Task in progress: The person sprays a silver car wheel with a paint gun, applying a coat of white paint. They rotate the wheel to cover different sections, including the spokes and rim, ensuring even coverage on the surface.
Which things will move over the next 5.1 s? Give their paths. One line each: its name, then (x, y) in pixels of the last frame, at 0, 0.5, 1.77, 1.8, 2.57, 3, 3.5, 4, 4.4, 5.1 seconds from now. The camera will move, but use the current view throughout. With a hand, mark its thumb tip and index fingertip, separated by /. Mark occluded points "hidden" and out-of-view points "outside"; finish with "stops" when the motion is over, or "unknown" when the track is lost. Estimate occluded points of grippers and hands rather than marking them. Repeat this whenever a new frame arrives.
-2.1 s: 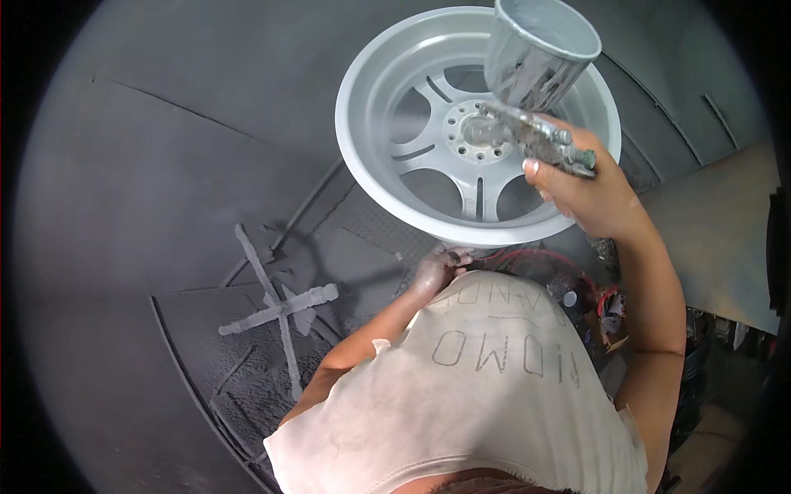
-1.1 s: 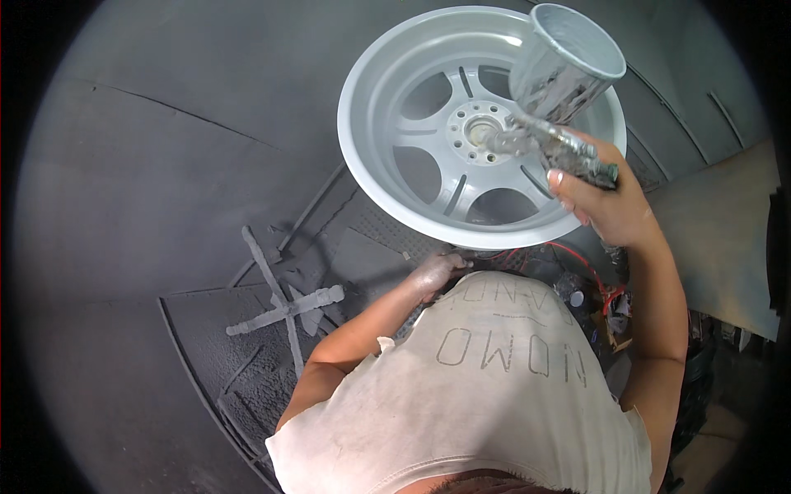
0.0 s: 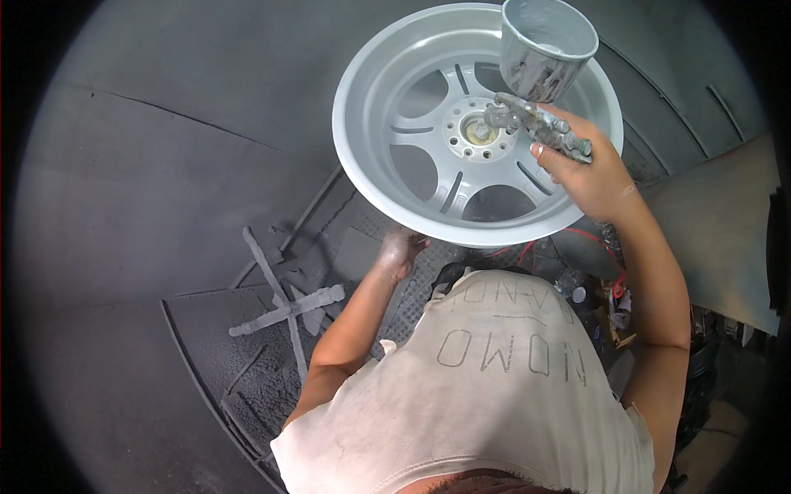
paint spray gun with cup: (538, 104) (540, 119) (557, 111) (553, 119) (541, 120) (542, 121) (564, 114) (535, 139) (527, 160) (636, 79)
left hand: (417, 216)/(423, 214) (461, 257)/(471, 251) (445, 244)/(448, 237) (447, 250)/(452, 241) (457, 264)/(465, 254) (406, 212)/(414, 208) (448, 248)/(449, 234) (481, 272)/(495, 262) (460, 261)/(470, 252) (474, 265)/(484, 255)
right hand: (537, 149)/(530, 117) (544, 177)/(525, 142) (548, 160)/(538, 127) (548, 168)/(536, 134) (536, 170)/(523, 131) (539, 165)/(532, 127) (551, 167)/(543, 127) (539, 187)/(531, 146) (548, 223)/(533, 187) (622, 118)/(624, 80)

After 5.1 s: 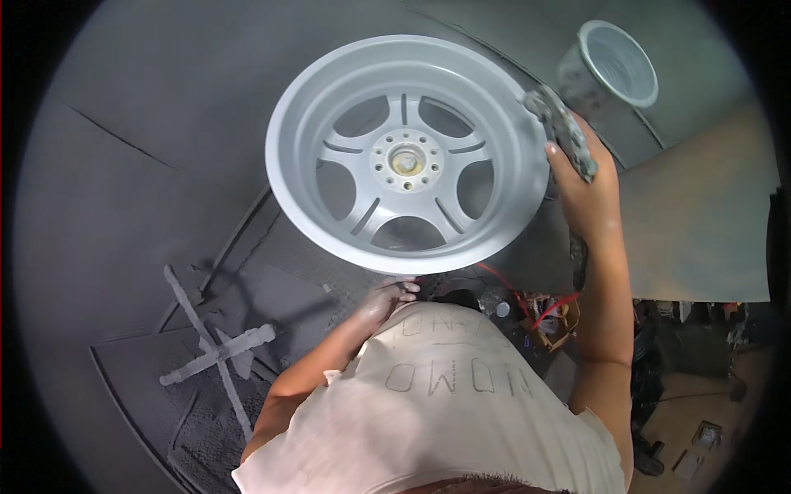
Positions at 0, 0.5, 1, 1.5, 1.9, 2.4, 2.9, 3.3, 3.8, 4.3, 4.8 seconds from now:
paint spray gun with cup: (577, 111) (566, 249) (496, 311) (370, 420) outside outside outside stops
left hand: (404, 293)/(412, 281) (462, 315)/(465, 310) (398, 409)/(391, 410) (452, 455)/(452, 456) outside/(446, 491) (493, 442)/(496, 438) (421, 492)/(420, 489) (420, 459)/(411, 449) (479, 420)/(479, 410) (406, 419)/(405, 420) (333, 233)/(316, 245)
right hand: (555, 144)/(559, 110) (541, 272)/(544, 254) (496, 332)/(488, 312) (393, 412)/(381, 403) outside outside outside (491, 383)/(497, 361) (514, 397)/(512, 390) (440, 374)/(437, 358) (352, 321)/(349, 379)

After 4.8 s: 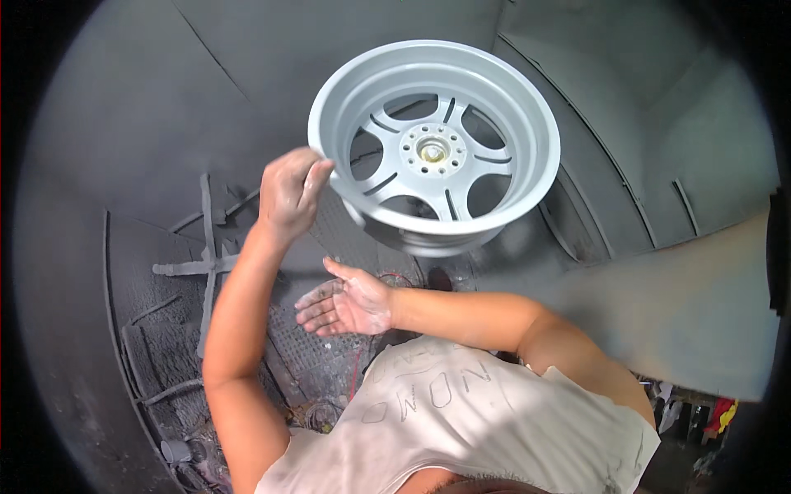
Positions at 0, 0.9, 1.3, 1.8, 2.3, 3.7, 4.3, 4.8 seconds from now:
silver-white five-spoke car wheel: (433, 147) (436, 153) (439, 152) (416, 145) (406, 168) (413, 152) stops
paint spray gun with cup: (178, 463) (178, 463) (178, 463) (178, 463) (178, 463) (178, 463) (187, 447) (251, 385)
left hand: (332, 162)/(319, 172) (468, 46)/(445, 45) (485, 27)/(451, 29) (204, 41)/(253, 40) (315, 189)/(339, 190) (266, 437)/(265, 437) (222, 473)/(211, 482) (280, 427)/(270, 434)
right hand: (326, 258)/(301, 306) (381, 247)/(367, 243) (372, 266)/(359, 267) (418, 197)/(401, 202) (497, 168)/(484, 172) (444, 323)/(456, 321) (380, 300)/(382, 298) (379, 355)/(382, 341)

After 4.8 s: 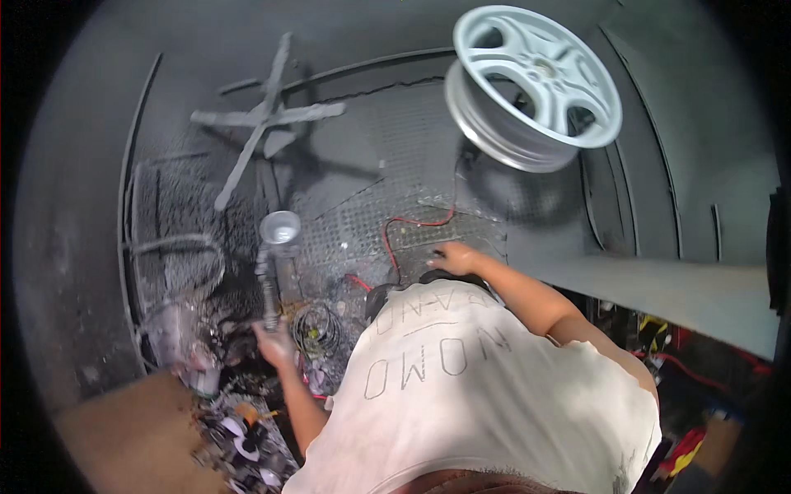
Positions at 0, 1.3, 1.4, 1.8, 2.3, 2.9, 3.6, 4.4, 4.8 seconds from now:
paint spray gun with cup: (272, 256) (636, 137) (625, 113) (599, 78) (593, 65) (588, 67) (601, 67) (594, 73) (599, 84)
left hand: (284, 317)/(267, 322) (550, 152)/(554, 124) (538, 118)/(536, 85) (537, 92)/(532, 62) (520, 68)/(528, 62) (526, 63)/(527, 64) (528, 85)/(532, 67) (525, 71)/(530, 70) (527, 70)/(527, 70)
right hand: (428, 264)/(432, 252) (600, 190)/(596, 158) (592, 168)/(588, 137) (573, 143)/(574, 121) (569, 136)/(572, 117) (563, 137)/(563, 120) (572, 113)/(578, 107) (567, 123)/(571, 114) (569, 133)/(573, 125)

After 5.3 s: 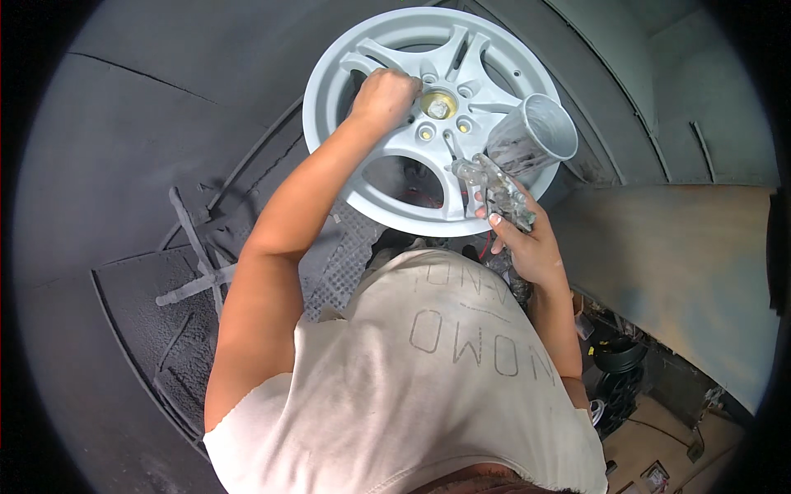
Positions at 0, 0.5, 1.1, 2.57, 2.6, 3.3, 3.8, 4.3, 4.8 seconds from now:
paint spray gun with cup: (509, 172) (511, 170) (514, 167) (594, 164) (591, 169) (496, 209) (541, 128) (600, 220) (605, 275)
left hand: (409, 95)/(411, 90) (412, 92)/(413, 88) (430, 125)/(423, 92) (448, 226)/(427, 188) (461, 236)/(445, 197) (430, 238)/(425, 192) (351, 121)/(329, 89) (513, 53)/(484, 16) (510, 324)/(501, 322)
right hand: (491, 213)/(494, 175) (492, 213)/(493, 173) (494, 211)/(496, 174) (579, 202)/(581, 169) (577, 214)/(579, 180) (508, 264)/(492, 227) (520, 170)/(520, 141) (569, 253)/(570, 232) (578, 303)/(584, 276)

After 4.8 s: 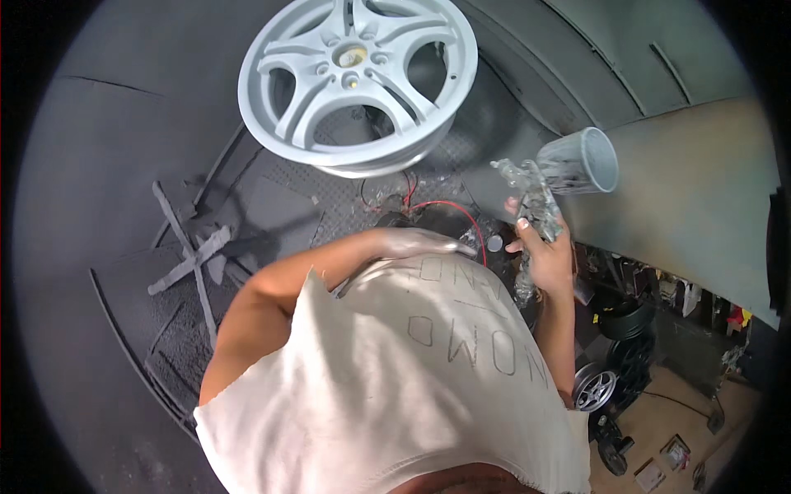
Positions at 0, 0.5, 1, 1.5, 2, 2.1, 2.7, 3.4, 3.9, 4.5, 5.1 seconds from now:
silver-white five-spoke car wheel: (356, 77) (356, 77) (364, 81) (366, 82) (367, 81) (366, 82) (357, 78) (354, 74) (355, 74) (356, 71) (376, 87)
paint spray gun with cup: (549, 186) (497, 212) (539, 184) (515, 199) (490, 213) (499, 211) (497, 211) (471, 207) (533, 187) (523, 192) (496, 192)
left hand: (455, 261)/(453, 265) (397, 257)/(384, 240) (376, 193)/(361, 159) (365, 193)/(357, 157) (353, 190)/(349, 157) (350, 190)/(345, 158) (333, 188)/(328, 158) (332, 190)/(324, 160) (315, 187)/(312, 159) (293, 152)/(293, 136) (333, 185)/(325, 157)
right hand: (520, 221)/(525, 193) (489, 251)/(489, 222) (523, 215)/(531, 193) (502, 230)/(510, 205) (480, 253)/(486, 225) (490, 245)/(497, 217) (484, 244)/(493, 216) (462, 240)/(470, 215) (516, 211)/(527, 192) (507, 224)/(519, 197) (481, 223)/(488, 202)

